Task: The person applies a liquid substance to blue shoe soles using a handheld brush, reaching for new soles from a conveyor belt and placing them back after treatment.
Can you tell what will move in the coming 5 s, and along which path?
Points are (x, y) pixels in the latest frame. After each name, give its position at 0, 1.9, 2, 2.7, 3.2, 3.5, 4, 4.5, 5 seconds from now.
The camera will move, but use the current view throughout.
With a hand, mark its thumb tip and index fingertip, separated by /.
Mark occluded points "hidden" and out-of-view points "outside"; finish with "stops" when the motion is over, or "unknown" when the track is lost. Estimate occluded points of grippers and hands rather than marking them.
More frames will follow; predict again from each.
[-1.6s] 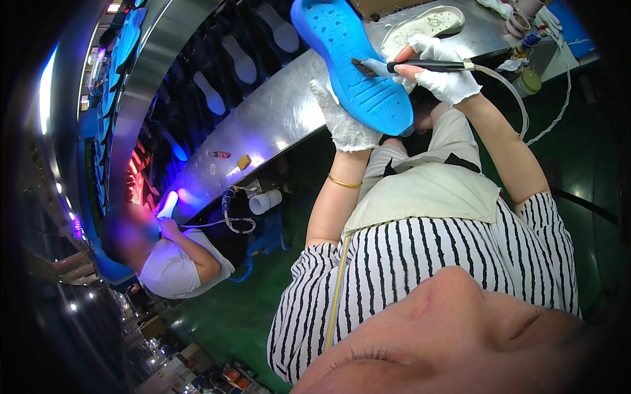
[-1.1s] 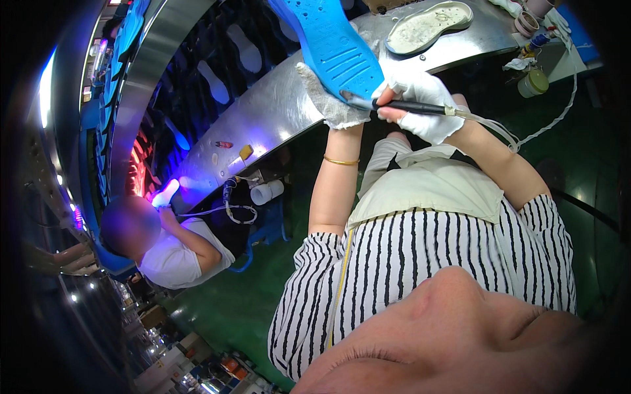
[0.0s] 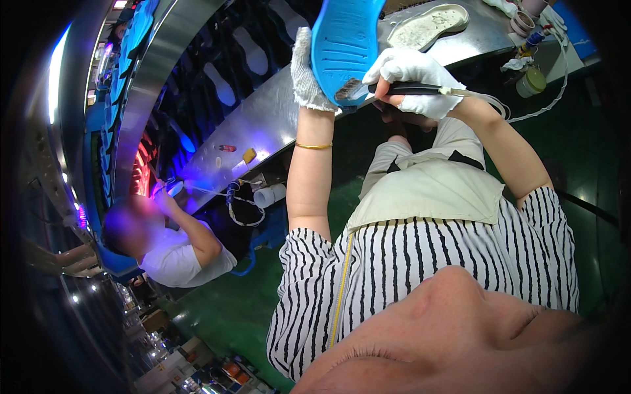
black-handled brush with hose: (399, 89) (405, 68) (407, 55) (400, 83) (462, 39) (450, 35) (424, 38) (414, 42) (440, 51)
blue shoe sole: (347, 34) (353, 55) (354, 56) (343, 49) outside stops
blue shoe sole: hidden hidden hidden hidden (139, 1) (139, 1) (143, 7) (132, 10) (92, 55)
left hand: (295, 34)/(335, 25) (322, 66)/(353, 47) (324, 67)/(355, 47) (304, 57)/(348, 35) outside (156, 17)/(145, 4) (149, 36)/(132, 34) (157, 20)/(150, 13) (68, 149)/(82, 102)
right hand: (395, 99)/(387, 96) (377, 77)/(385, 70) (377, 60)/(385, 54) (396, 87)/(402, 80) (456, 39)/(463, 37) (439, 38)/(446, 34) (416, 39)/(422, 36) (402, 47)/(409, 41) (432, 55)/(437, 46)

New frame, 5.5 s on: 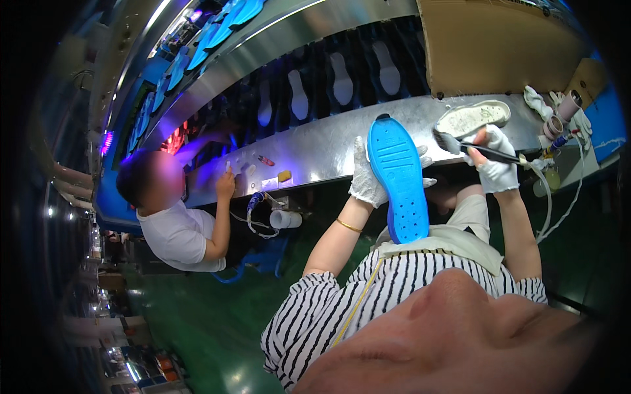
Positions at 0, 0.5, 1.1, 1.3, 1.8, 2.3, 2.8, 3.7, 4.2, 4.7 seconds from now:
black-handled brush with hose: (478, 150) (439, 144) (432, 168) (445, 180) (450, 166) (449, 154) (447, 154) (453, 144) (459, 133) (443, 150)
blue shoe sole: (399, 179) (427, 170) (426, 169) (428, 174) (410, 130) (383, 105) (413, 108) (408, 108) (408, 141) (423, 148)
left hand: (352, 134)/(412, 131) (384, 136)/(416, 125) (364, 127)/(398, 120) (373, 143)/(407, 140) (376, 132)/(410, 123) (345, 120)/(398, 89) (381, 107)/(420, 94) (396, 81)/(409, 94) (385, 125)/(414, 124) (389, 126)/(415, 120)
right hand: (466, 148)/(474, 144) (428, 143)/(433, 133) (421, 178)/(425, 169) (432, 186)/(433, 181) (441, 170)/(443, 162) (444, 159)/(444, 150) (440, 167)/(441, 158) (445, 156)/(444, 148) (447, 131)/(453, 124) (433, 153)/(437, 143)

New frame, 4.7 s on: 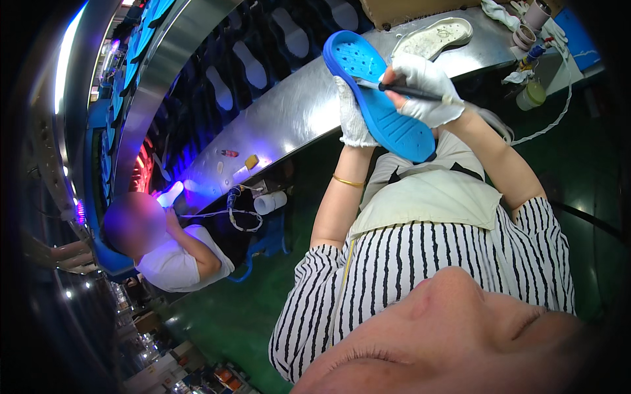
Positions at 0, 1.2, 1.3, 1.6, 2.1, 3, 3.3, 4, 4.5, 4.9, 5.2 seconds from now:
black-handled brush with hose: (402, 91) (402, 108) (399, 120) (400, 116) (409, 121) (417, 83) (411, 93) (401, 82) (396, 61) (398, 17) (400, 68)
blue shoe sole: (377, 97) (331, 57) (329, 58) (327, 55) (331, 54) (393, 67) (356, 45) (346, 61) (360, 69) (367, 74) (347, 73)
left hand: (332, 81)/(363, 63) (295, 84)/(325, 44) (292, 82)/(323, 44) (288, 78)/(323, 39) (285, 58)/(329, 31) (373, 41)/(387, 53) (315, 43)/(357, 35) (311, 78)/(340, 55) (330, 85)/(354, 64) (333, 86)/(369, 65) (313, 81)/(345, 61)
right hand: (392, 97)/(392, 85) (387, 121)/(386, 108) (386, 126)/(384, 114) (390, 126)/(388, 116) (399, 132)/(395, 124) (415, 99)/(409, 95) (395, 105)/(394, 98) (378, 93)/(381, 88) (377, 65)/(380, 64) (380, 24)/(382, 20) (387, 75)/(384, 64)

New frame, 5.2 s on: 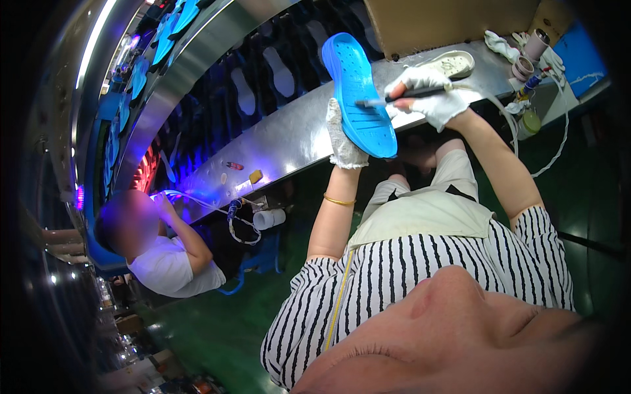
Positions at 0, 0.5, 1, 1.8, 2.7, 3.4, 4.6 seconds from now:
black-handled brush with hose: (406, 95) (435, 96) (461, 86) (433, 76) (449, 91) (410, 94) (425, 142)
blue shoe sole: (358, 97) (326, 63) outside hidden hidden hidden hidden
blue shoe sole: hidden hidden hidden hidden (170, 48) (384, 141) (389, 132)
left hand: (327, 101)/(358, 86) (286, 69)/(330, 48) outside outside (101, 105)/(116, 67) (327, 114)/(370, 93) (358, 122)/(391, 118)
right hand: (395, 101)/(393, 90) (434, 108)/(432, 98) (448, 93)/(452, 82) (428, 84)/(428, 74) (439, 93)/(443, 83) (397, 97)/(401, 85) (416, 144)/(418, 137)

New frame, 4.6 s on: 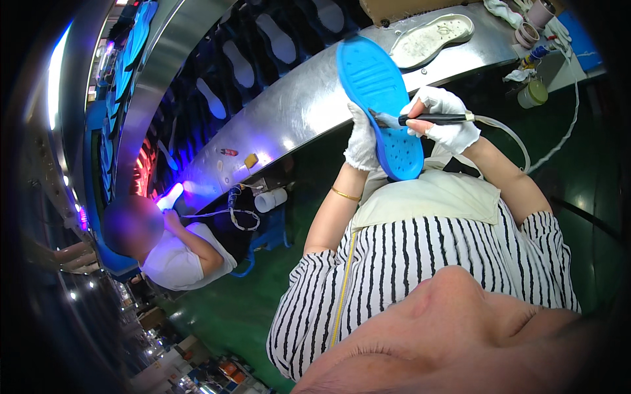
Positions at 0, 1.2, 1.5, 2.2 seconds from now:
black-handled brush with hose: (422, 119) (412, 93) (401, 101) (402, 78)
blue shoe sole: (383, 106) (336, 58) (360, 63) (342, 62)
left hand: (347, 100)/(384, 91) (288, 78)/(340, 28) (339, 43)/(351, 34) (328, 27)/(342, 34)
right hand: (412, 121)/(415, 114) (404, 105)/(401, 96) (395, 115)/(391, 112) (398, 90)/(396, 86)

